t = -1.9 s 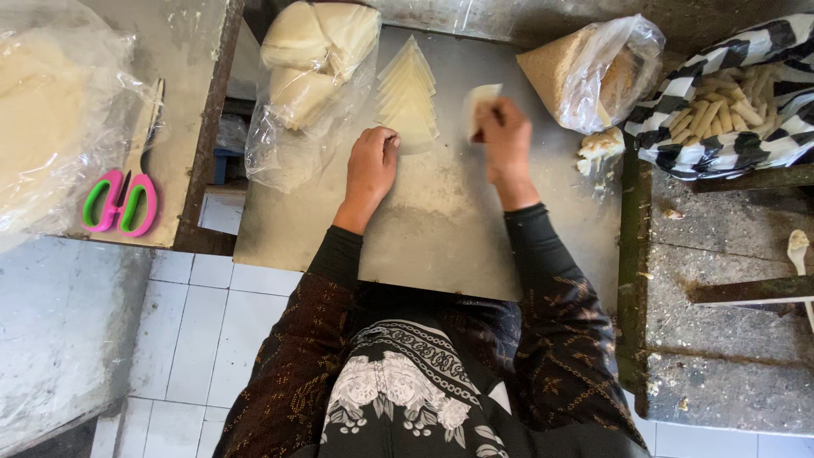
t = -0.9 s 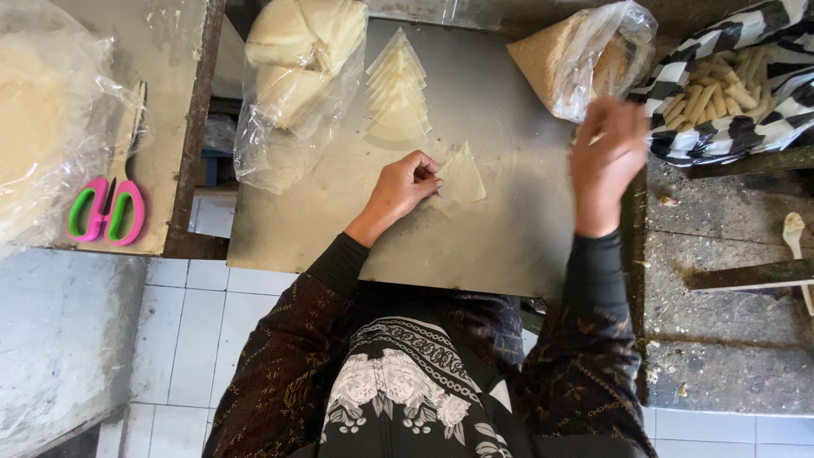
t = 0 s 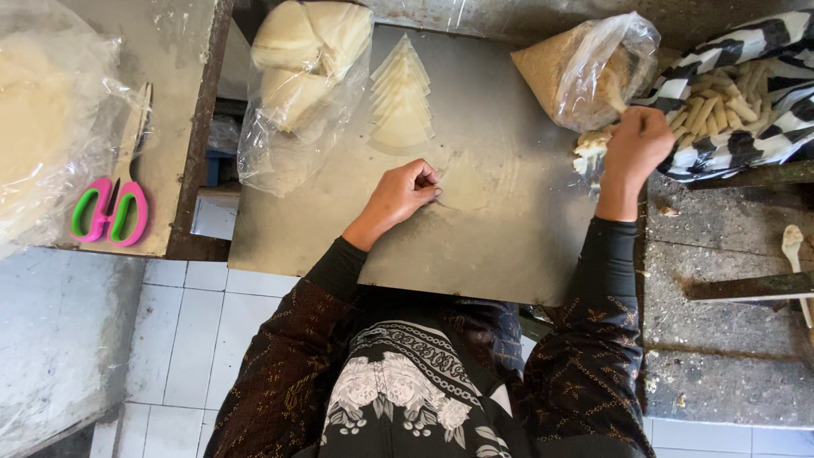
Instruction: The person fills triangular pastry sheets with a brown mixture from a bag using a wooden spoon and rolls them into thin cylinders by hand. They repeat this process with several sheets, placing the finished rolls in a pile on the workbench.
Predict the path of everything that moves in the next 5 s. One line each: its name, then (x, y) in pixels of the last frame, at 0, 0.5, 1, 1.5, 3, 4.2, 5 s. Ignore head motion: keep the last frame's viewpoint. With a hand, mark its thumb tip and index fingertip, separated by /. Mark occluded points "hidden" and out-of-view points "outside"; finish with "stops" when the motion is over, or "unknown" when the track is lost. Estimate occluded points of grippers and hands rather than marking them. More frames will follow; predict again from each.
small wooden spoon: (616, 99) (578, 139) (477, 194) (474, 191) (596, 107) stops
left hand: (438, 190)/(432, 182) (435, 190)/(429, 184) (434, 193)/(428, 186) (433, 192)/(429, 186) (437, 189)/(431, 182) (445, 203)/(444, 187) (443, 207)/(447, 198)
right hand: (637, 110)/(624, 112) (604, 154)/(593, 161) (499, 197)/(497, 194) (495, 197)/(496, 191) (508, 194)/(515, 175) (464, 203)/(463, 192) (461, 211)/(461, 198)

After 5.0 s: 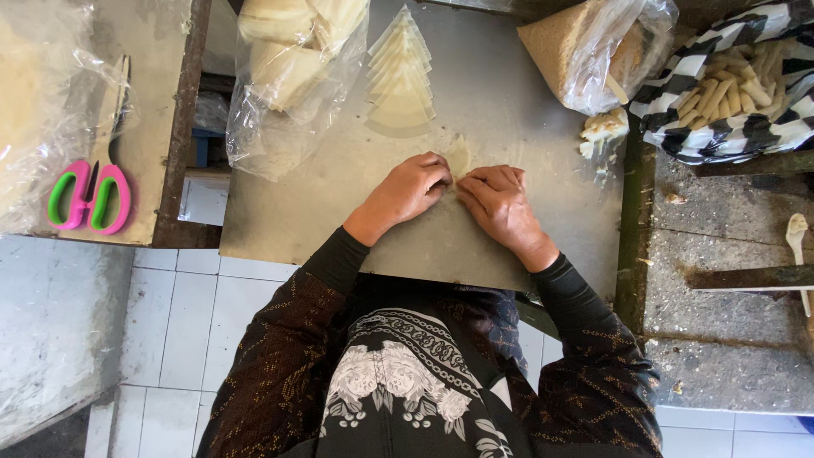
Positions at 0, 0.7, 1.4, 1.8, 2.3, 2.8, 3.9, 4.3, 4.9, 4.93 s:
triangular pastry sheet: (454, 178) (457, 168) (456, 171) (454, 168) (454, 162) (455, 164) (453, 165) (453, 156) (715, 81) (742, 79)
left hand: (444, 190)/(448, 182) (449, 182)/(447, 175) (450, 176)/(449, 168) (447, 174)/(443, 167) (446, 170)/(440, 163) (447, 165)/(440, 159) (429, 147)/(429, 137) (377, 117)/(363, 106) (377, 121)/(361, 117) (377, 121)/(361, 117)
right hand: (463, 195)/(463, 182) (464, 185)/(462, 179) (462, 183)/(462, 176) (456, 179)/(460, 169) (458, 173)/(460, 166) (461, 169)/(461, 161) (452, 184)/(461, 147) (454, 166)/(459, 129) (721, 107)/(707, 112) (746, 103)/(735, 105)

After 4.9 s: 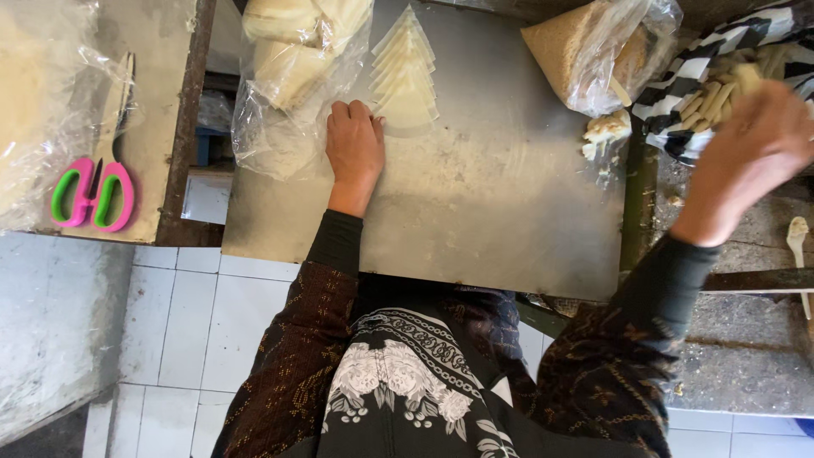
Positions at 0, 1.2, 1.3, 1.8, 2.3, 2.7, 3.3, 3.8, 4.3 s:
triangular pastry sheet: (408, 109) (399, 99) (400, 97) (469, 87) (476, 152) (476, 164) (479, 163) (475, 166) (474, 168)
small wooden spoon: (618, 89) (618, 89) (618, 89) (618, 89) (618, 89) (618, 89) (627, 78) (661, 90) (498, 168)
left hand: (383, 122)/(367, 118) (382, 108)/(371, 112) (383, 107)/(374, 112) (390, 116)/(388, 111) (449, 151)/(450, 150) (453, 163)/(446, 158) (451, 166)/(445, 160) stops
right hand: (752, 104)/(741, 106) (389, 135)/(393, 122) (391, 128)/(395, 120) (484, 75)/(481, 76) (466, 177)/(463, 170) (617, 88)/(621, 91) (625, 86)/(622, 92) (677, 109)/(666, 109) (522, 171)/(518, 169)

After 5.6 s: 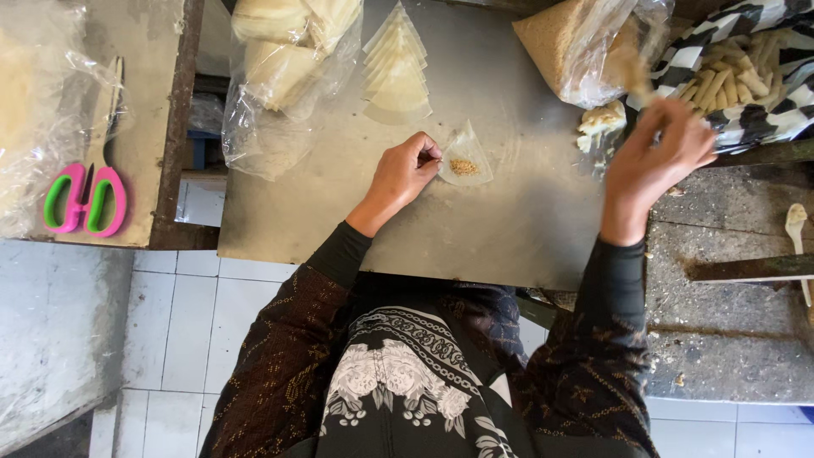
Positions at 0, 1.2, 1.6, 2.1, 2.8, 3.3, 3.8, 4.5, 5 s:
triangular pastry sheet: (464, 160) (467, 163) (466, 159) (461, 160) (459, 163) (460, 160) (458, 157) (455, 153) (456, 146)
small wooden spoon: (639, 84) (607, 84) stops
left hand: (440, 163)/(434, 156) (450, 170)/(445, 157) (447, 174)/(448, 165) (448, 181)/(454, 166) (458, 179)/(451, 168) (451, 157)/(448, 144) (453, 164)/(449, 157) (452, 154)/(445, 149) (451, 150)/(444, 146)
right hand: (653, 107)/(647, 110) (490, 174)/(491, 167) (486, 167)/(484, 160) (465, 176)/(465, 164) (472, 169)/(468, 161) (470, 157)/(470, 146) (463, 162)/(464, 156) (464, 158)/(466, 149) (466, 150)/(465, 144)

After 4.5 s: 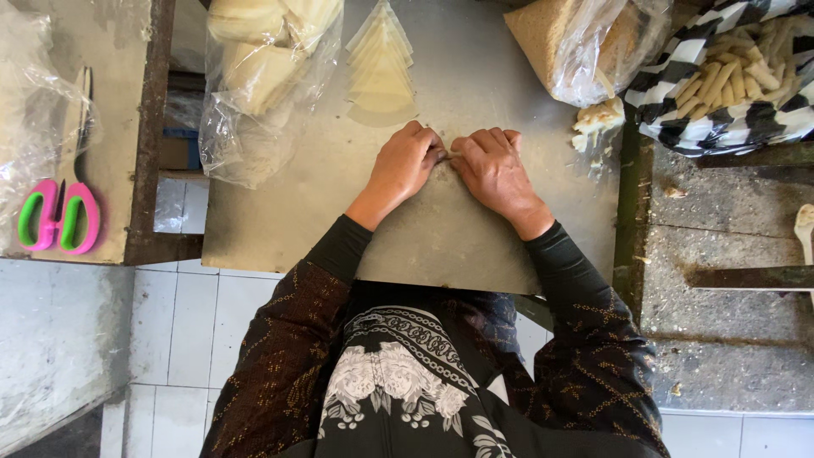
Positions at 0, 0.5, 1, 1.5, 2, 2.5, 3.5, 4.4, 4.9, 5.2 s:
triangular pastry sheet: (446, 153) (446, 146) (447, 135) (452, 115) (448, 115) (796, 75) hidden hidden hidden hidden
triangular pastry sheet: (382, 98) (382, 98) (382, 98) (382, 98) (382, 98) (382, 95) (451, 71) (445, 144) stops
small wooden spoon: (603, 80) (603, 80) (603, 80) (603, 80) (603, 80) (603, 80) (603, 80) (603, 80) (608, 68) (614, 66)
left hand: (443, 153)/(436, 149) (442, 150)/(435, 146) (432, 121)/(422, 119) (377, 98)/(366, 97) (366, 110)/(345, 104) (367, 99)/(355, 96) (379, 87)/(374, 75) (429, 140)/(422, 131) stops
right hand: (455, 159)/(457, 149) (457, 150)/(455, 143) (441, 156)/(455, 117) (443, 133)/(457, 83) (455, 118)/(454, 111) (798, 87)/(806, 81) (473, 57)/(470, 58) (485, 144)/(483, 136) (606, 73)/(615, 66) (616, 70)/(615, 62)

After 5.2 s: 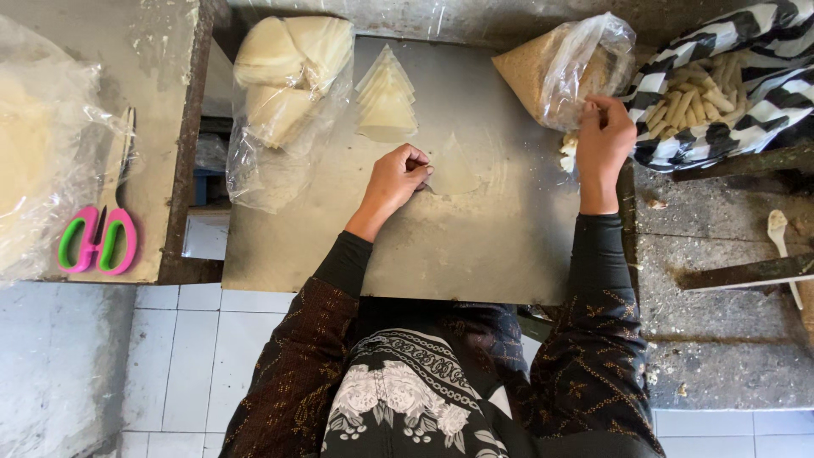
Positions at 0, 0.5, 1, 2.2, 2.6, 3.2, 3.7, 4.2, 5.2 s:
small wooden spoon: (590, 100) (590, 100) (590, 95) (473, 177) (467, 173) (487, 167) (605, 96) (579, 113) (579, 113)
right hand: (592, 103)/(591, 97) (579, 113)/(585, 104) (587, 104)/(581, 111) (495, 180)/(490, 173) (491, 179)/(488, 171) (513, 170)/(509, 164) (626, 96)/(633, 88) (478, 190)/(473, 181) (455, 182)/(454, 172)

